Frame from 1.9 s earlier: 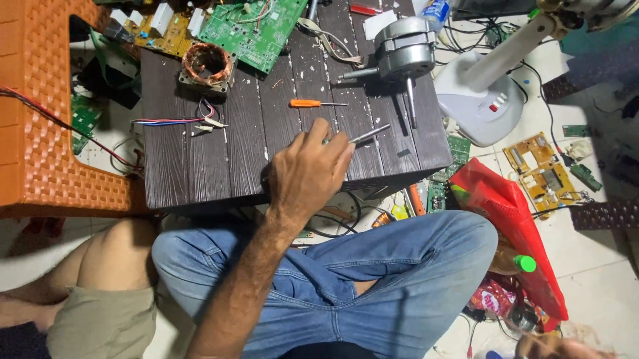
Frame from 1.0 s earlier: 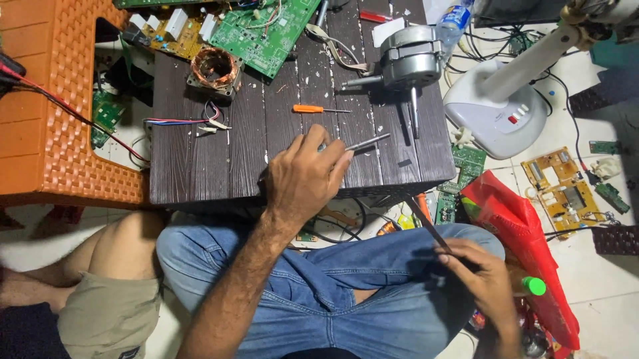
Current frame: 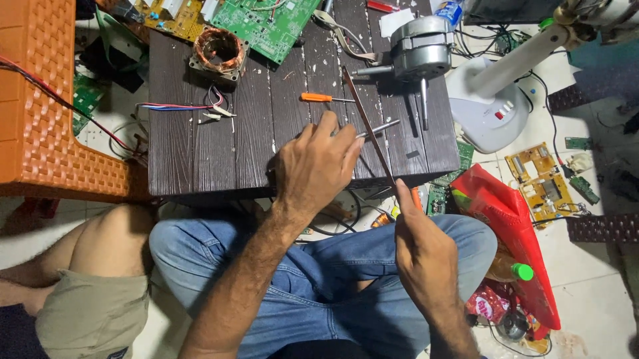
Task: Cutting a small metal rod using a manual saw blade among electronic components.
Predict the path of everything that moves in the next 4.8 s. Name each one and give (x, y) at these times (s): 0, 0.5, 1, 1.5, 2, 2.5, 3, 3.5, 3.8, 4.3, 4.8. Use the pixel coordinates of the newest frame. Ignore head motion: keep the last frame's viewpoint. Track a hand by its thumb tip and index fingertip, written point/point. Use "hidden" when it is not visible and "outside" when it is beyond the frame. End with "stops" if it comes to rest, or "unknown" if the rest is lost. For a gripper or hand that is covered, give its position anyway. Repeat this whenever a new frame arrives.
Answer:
orange hacksaw blade: (371, 135) (379, 148) (361, 113) (362, 118) (366, 123) (369, 126) (371, 133) (376, 137) (365, 111) (364, 109) (370, 126)
right hand: (402, 228)/(398, 184) (410, 242)/(404, 198) (388, 203)/(384, 161) (391, 203)/(384, 160) (395, 216)/(390, 170) (395, 230)/(390, 178) (396, 228)/(391, 182) (398, 236)/(396, 185) (391, 206)/(385, 156) (392, 212)/(385, 161) (398, 228)/(392, 179)

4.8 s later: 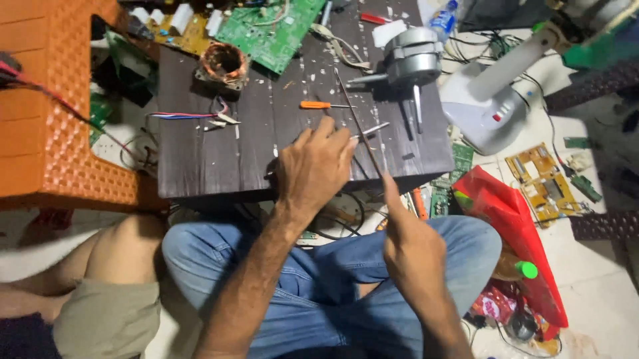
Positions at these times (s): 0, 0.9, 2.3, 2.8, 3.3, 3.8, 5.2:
orange hacksaw blade: (360, 131) (350, 107) (343, 98) (353, 147) stops
small metal rod: (363, 135) (365, 135) (357, 132) (345, 121) (348, 122) (349, 126) (342, 123)
left hand: (349, 143)/(342, 141) (348, 142)/(340, 142) (342, 139)/(334, 142) (331, 131)/(321, 125) (333, 132)/(324, 129) (335, 135)/(325, 129) (328, 132)/(321, 125)
right hand: (393, 226)/(384, 179) (381, 210)/(376, 157) (364, 182)/(361, 137) (385, 232)/(377, 184) (381, 226)/(377, 179) (382, 238)/(376, 191) (387, 231)/(382, 186)

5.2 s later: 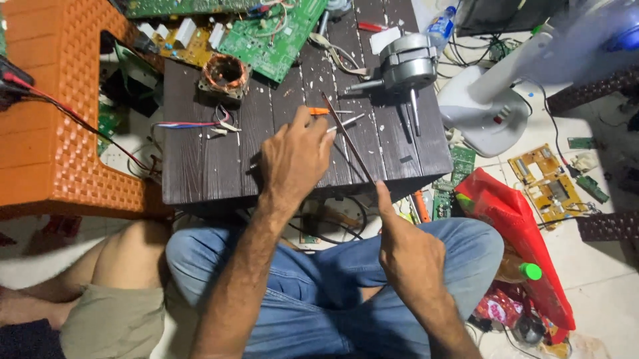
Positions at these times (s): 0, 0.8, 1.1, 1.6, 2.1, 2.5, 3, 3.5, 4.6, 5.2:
orange hacksaw blade: (351, 144) (331, 104) (333, 102) (351, 109) (566, 222) (492, 311) (440, 318) (364, 249) (363, 139) (340, 114)
small metal rod: (341, 125) (347, 132) (349, 143) (360, 138) (358, 137) (357, 136) (358, 137) (347, 136) (351, 137) (352, 134)
left hand: (328, 134)/(321, 128) (333, 140)/(324, 143) (341, 150)/(329, 151) (345, 149)/(332, 151) (342, 147)/(330, 147) (341, 147)/(328, 146) (343, 148)/(328, 148) (335, 144)/(324, 143) stops
right hand: (388, 229)/(381, 185) (359, 195)/(353, 141) (363, 185)/(351, 139) (367, 201)/(367, 152) (480, 264)/(533, 219) (499, 316)/(466, 275) (463, 303)/(430, 286) (367, 300)/(355, 285) (385, 230)/(383, 185) (368, 196)/(360, 155)

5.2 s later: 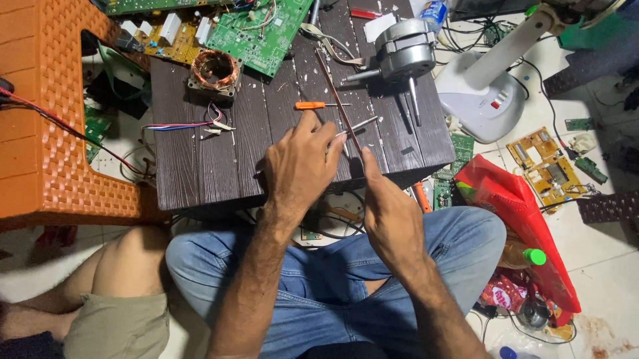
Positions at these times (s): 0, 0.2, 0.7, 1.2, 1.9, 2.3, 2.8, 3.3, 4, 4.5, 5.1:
orange hacksaw blade: (340, 108) (351, 130) (338, 104) (335, 96) (358, 141) (344, 120) (343, 117) (340, 103) (353, 135) (356, 133) (344, 124)
right hand: (372, 190)/(363, 148) (387, 211)/(377, 169) (375, 191)/(363, 143) (373, 190)/(359, 137) (393, 228)/(382, 181) (386, 208)/(372, 157) (379, 209)/(369, 157) (379, 199)/(364, 139) (389, 227)/(378, 177) (393, 225)/(383, 175) (385, 211)/(369, 160)

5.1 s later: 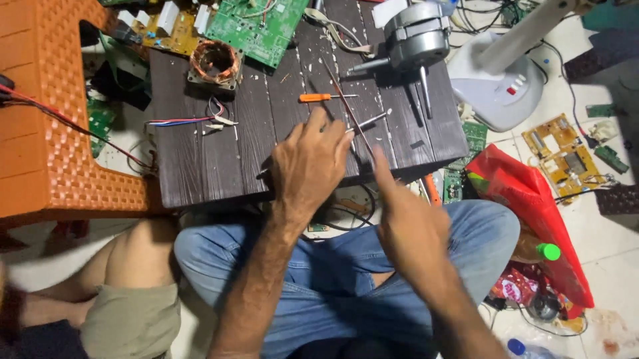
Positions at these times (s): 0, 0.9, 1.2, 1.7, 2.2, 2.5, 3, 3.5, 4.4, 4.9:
orange hacksaw blade: (350, 112) (351, 87) (359, 102) (529, 170) (502, 333) (467, 252) (413, 284) (348, 266) (351, 136) (354, 128)
small metal rod: (363, 124) (376, 135) (374, 129) (377, 127) (382, 130) (383, 133) (388, 134) (372, 129) (329, 112) (333, 98)
left hand: (349, 133)/(338, 137) (367, 145)/(352, 146) (362, 138)/(349, 144) (360, 138)/(351, 135) (367, 141)/(354, 140) (370, 140)/(356, 145) (375, 145)/(360, 144) (361, 136)/(348, 136) (319, 120)/(307, 120) (320, 108)/(309, 102)
right hand: (393, 204)/(376, 150) (388, 183)/(375, 134) (392, 185)/(391, 129) (521, 283)/(507, 226) (502, 354)/(481, 342) (455, 263)/(452, 249) (420, 246)/(396, 240) (392, 317)/(376, 294) (397, 224)/(391, 186) (400, 220)/(391, 180)

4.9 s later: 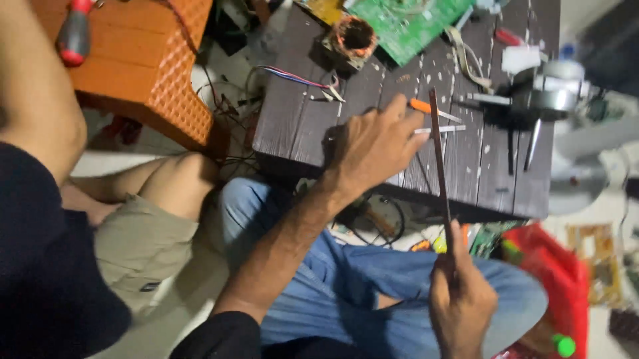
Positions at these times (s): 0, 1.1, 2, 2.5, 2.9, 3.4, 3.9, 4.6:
small metal rod: (437, 130) (443, 131) (449, 134) stops
right hand: (444, 267)/(455, 226) (434, 271)/(444, 225) (430, 267)/(443, 227) (428, 269)/(442, 229) (428, 269)/(442, 230) (424, 268)/(438, 229) stops

